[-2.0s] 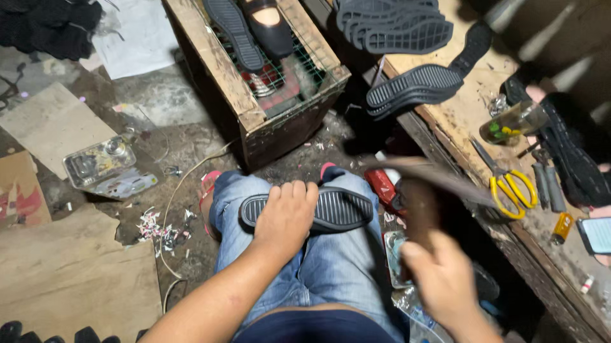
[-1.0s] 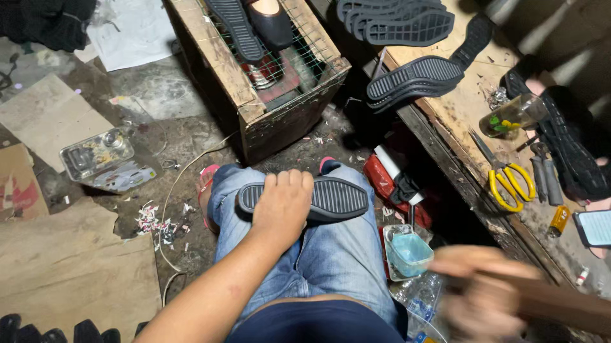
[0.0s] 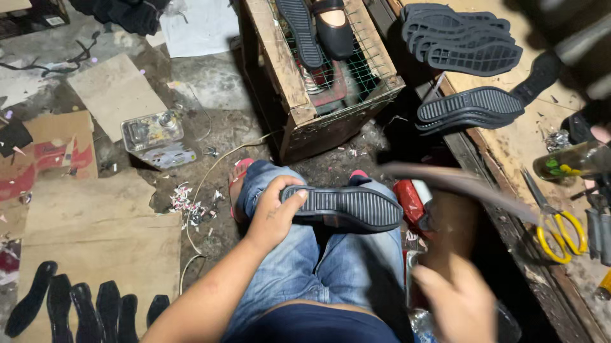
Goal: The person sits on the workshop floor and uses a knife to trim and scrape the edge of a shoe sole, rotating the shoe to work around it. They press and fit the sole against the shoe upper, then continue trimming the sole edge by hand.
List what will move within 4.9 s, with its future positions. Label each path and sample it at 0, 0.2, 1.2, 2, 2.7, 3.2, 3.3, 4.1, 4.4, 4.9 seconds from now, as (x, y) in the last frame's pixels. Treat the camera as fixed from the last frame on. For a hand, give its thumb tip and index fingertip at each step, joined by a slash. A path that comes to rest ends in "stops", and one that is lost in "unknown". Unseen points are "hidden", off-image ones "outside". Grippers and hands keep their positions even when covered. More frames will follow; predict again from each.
black strap shoe on wooden last: (341, 208) (341, 207) (340, 206) (343, 214) (422, 245) (385, 243) (384, 240) (310, 240) (282, 244) (283, 255)
cobbler's hammer with wooden handle: (453, 210) (457, 262) hidden (384, 277) hidden hidden hidden hidden (390, 278) (446, 313)
left hand: (303, 194)/(302, 186) (305, 194)/(299, 182) (312, 221)/(302, 184) (290, 196)/(291, 195) (362, 335)/(352, 300) (352, 160)/(318, 133) (352, 156)/(315, 126) (315, 182)/(302, 161) (249, 171)/(268, 174) (251, 185)/(272, 181)
right hand: (415, 270)/(412, 263) (383, 270)/(393, 253) (479, 294)/(459, 266) (391, 310)/(398, 282) (433, 316)/(416, 255) (403, 309)/(392, 258) (403, 301)/(389, 256) (320, 339)/(354, 238) (387, 311)/(408, 281) (413, 325)/(420, 292)

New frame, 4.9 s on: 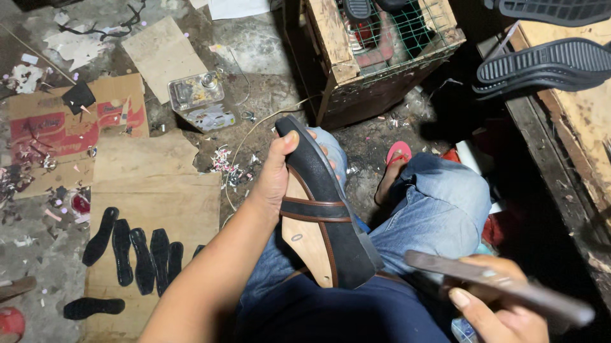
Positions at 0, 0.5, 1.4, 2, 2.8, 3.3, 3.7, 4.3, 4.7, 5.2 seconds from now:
black strap shoe on wooden last: (320, 210) (318, 211) (313, 220) (309, 220) (314, 222) (313, 231) (313, 238) (321, 230) (346, 228) (352, 225)
cobbler's hammer with wooden handle: (492, 284) (420, 297) (414, 297) (424, 315) (436, 275) (415, 277) (416, 277) (421, 252) (458, 277) (436, 282)
left hand: (292, 137)/(312, 136) (288, 136)/(318, 153) (272, 152)/(309, 173) (267, 153)/(305, 170) (259, 145)/(290, 148) (266, 163)/(304, 179) (266, 175)/(308, 197) (275, 152)/(303, 146) (339, 119)/(335, 117) (357, 118)/(346, 116)
right hand: (452, 293)/(463, 261) (380, 282)/(388, 250) (378, 282)/(383, 260) (389, 293)/(391, 274) (406, 281)/(408, 245) (384, 275)/(380, 249) (388, 281)/(382, 258) (384, 245)/(380, 230) (423, 270)/(439, 232) (409, 275)/(431, 250)

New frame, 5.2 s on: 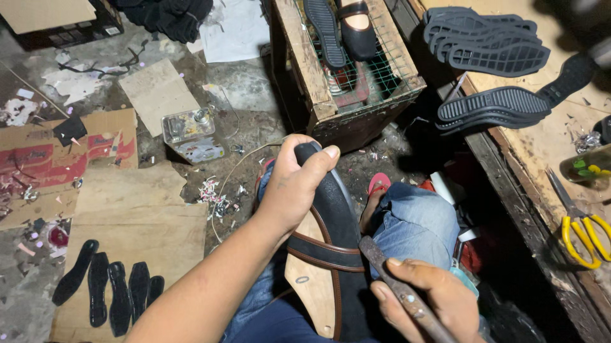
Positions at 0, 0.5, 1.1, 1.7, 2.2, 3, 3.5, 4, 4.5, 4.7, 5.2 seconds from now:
black strap shoe on wooden last: (329, 246) (323, 246) (328, 248) (336, 243) (393, 256) (339, 214) (351, 217) (375, 231) (366, 248) (370, 248) (373, 248)
cobbler's hammer with wooden handle: (406, 297) (390, 294) (389, 272) (400, 254) (466, 151) (393, 262) (420, 244) (421, 250) (476, 336) (472, 338) (467, 336)
left hand: (331, 151)/(322, 150) (330, 155)/(324, 152) (337, 161)/(333, 158) (323, 140)/(344, 147) (421, 221)/(416, 163) (350, 229)/(350, 201) (363, 239)/(363, 197) (385, 255)/(392, 204) (386, 287)/(396, 247) (389, 288)/(399, 250) (392, 292)/(403, 253)
right hand: (382, 293)/(399, 267) (363, 277)/(385, 259) (359, 259)/(378, 244) (373, 257)/(389, 221) (412, 148)/(452, 98) (363, 256)/(380, 228) (392, 239)/(410, 206) (384, 252)/(417, 217) (438, 325)/(450, 300) (434, 323)/(448, 302) (431, 318)/(450, 300)

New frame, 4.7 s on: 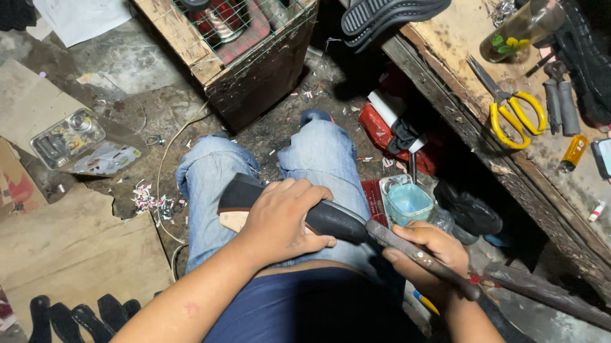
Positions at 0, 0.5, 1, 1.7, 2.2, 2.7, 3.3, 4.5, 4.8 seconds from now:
cobbler's hammer with wooden handle: (422, 258) (413, 263) (413, 271) (370, 211) (425, 254) (404, 244) (397, 244) (428, 253) (385, 222)
right hand: (386, 256)/(394, 232) (377, 257)/(389, 235) (381, 265)/(388, 241) (345, 213)/(357, 193) (395, 255)/(395, 229) (369, 244)/(366, 221) (368, 246)/(364, 224) (393, 250)/(392, 226) (355, 223)/(354, 206)

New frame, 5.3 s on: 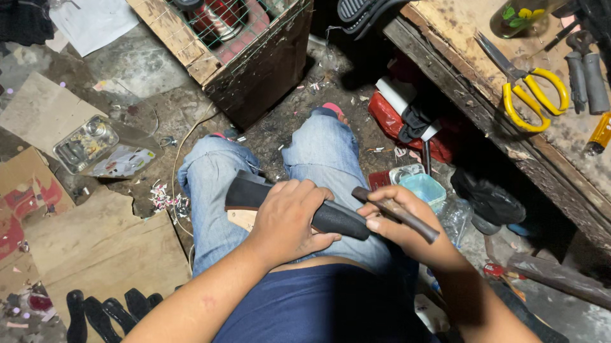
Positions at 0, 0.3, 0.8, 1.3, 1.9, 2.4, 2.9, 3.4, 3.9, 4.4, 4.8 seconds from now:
black strap shoe on wooden last: (298, 209) (296, 208) (254, 196) (273, 226) (270, 219) (277, 211) (271, 212) (277, 196) (277, 193) stops
cobbler's hammer with wooden handle: (397, 213) (370, 207) (400, 203) (397, 214) (388, 203) (350, 223) (384, 238) (380, 235) (361, 218) (363, 216) (369, 219)
left hand: (336, 240)/(330, 200) (333, 241)/(327, 199) (294, 236)/(283, 176) (302, 259)/(289, 201) (302, 248)/(283, 193) (217, 176)/(214, 167) (207, 166)/(201, 160) (231, 148)/(226, 152) (236, 143)/(227, 148) (240, 142)/(230, 146) (241, 142)/(230, 145)
right hand: (373, 220)/(369, 199) (347, 213)/(353, 193) (355, 241)/(378, 181) (356, 239)/(364, 195) (352, 206)/(356, 173) (324, 234)/(333, 204) (360, 255)/(356, 214) (348, 232)/(355, 206) (326, 215)/(327, 192) (330, 212)/(331, 191) (338, 214)/(339, 193)

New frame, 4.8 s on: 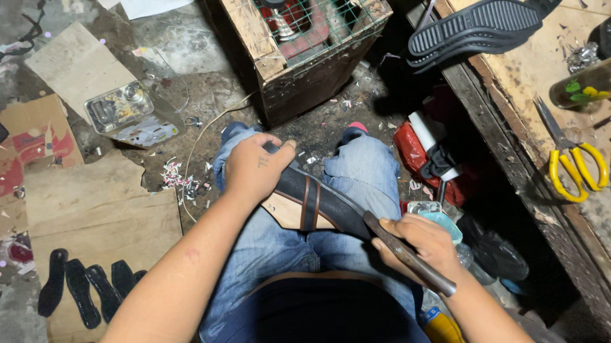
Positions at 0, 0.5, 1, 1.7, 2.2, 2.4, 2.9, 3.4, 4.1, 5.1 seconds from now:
cobbler's hammer with wooden handle: (409, 254) (391, 223) (400, 170) (367, 212) (364, 213) (368, 214) (400, 216) (349, 192) (347, 180) (354, 208)
right hand: (376, 242)/(382, 221) (364, 224)/(367, 202) (373, 170)/(374, 151) (335, 209)/(338, 188) (332, 209)/(334, 188) (335, 211)/(338, 189) (366, 217)/(364, 190) (322, 191)/(327, 174) (325, 191)/(324, 175) (324, 203)/(326, 182)

